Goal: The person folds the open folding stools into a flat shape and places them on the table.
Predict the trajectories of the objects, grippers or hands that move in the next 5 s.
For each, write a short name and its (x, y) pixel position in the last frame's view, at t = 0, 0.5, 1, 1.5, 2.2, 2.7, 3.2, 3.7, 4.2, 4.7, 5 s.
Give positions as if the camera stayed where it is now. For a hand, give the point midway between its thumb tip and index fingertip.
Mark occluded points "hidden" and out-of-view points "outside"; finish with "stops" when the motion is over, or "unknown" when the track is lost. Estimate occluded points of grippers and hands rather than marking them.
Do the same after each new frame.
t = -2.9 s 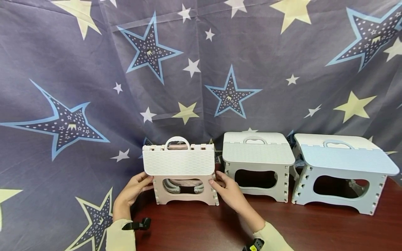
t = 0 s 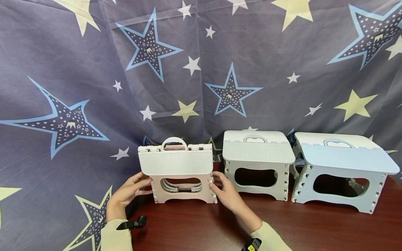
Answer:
pink folding stool: (179, 175) (179, 175) (179, 175) (180, 173) (181, 171) (180, 170) (179, 166) (179, 166) (180, 170) (180, 175) (182, 177)
left hand: (149, 175) (149, 176) (149, 176) (150, 175) (151, 173) (150, 172) (149, 167) (150, 166) (150, 170) (152, 175) (152, 178)

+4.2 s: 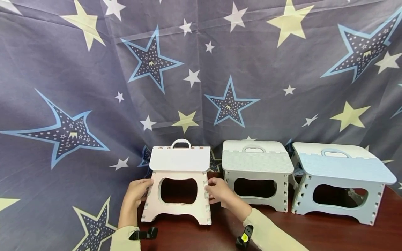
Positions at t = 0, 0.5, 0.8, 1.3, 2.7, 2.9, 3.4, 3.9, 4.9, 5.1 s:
pink folding stool: (179, 180) (179, 185) (181, 187) (181, 189) (181, 195) (182, 196) stops
left hand: (149, 180) (151, 185) (151, 188) (150, 190) (151, 194) (151, 195) (152, 195) (152, 194) stops
right hand: (200, 185) (200, 190) (201, 191) (200, 194) (199, 200) stops

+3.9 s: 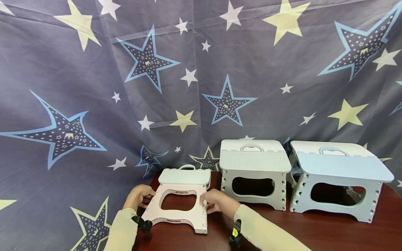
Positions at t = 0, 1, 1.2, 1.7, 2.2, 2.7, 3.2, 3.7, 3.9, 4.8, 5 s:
left hand: (151, 194) (152, 192) (152, 192) (152, 193) (154, 188) (179, 162) (208, 153) (214, 159) (215, 163) (219, 175) (219, 175)
right hand: (196, 200) (196, 199) (197, 198) (197, 199) (197, 196) (203, 180) (255, 155) (276, 158) (280, 160) (277, 175) (277, 175)

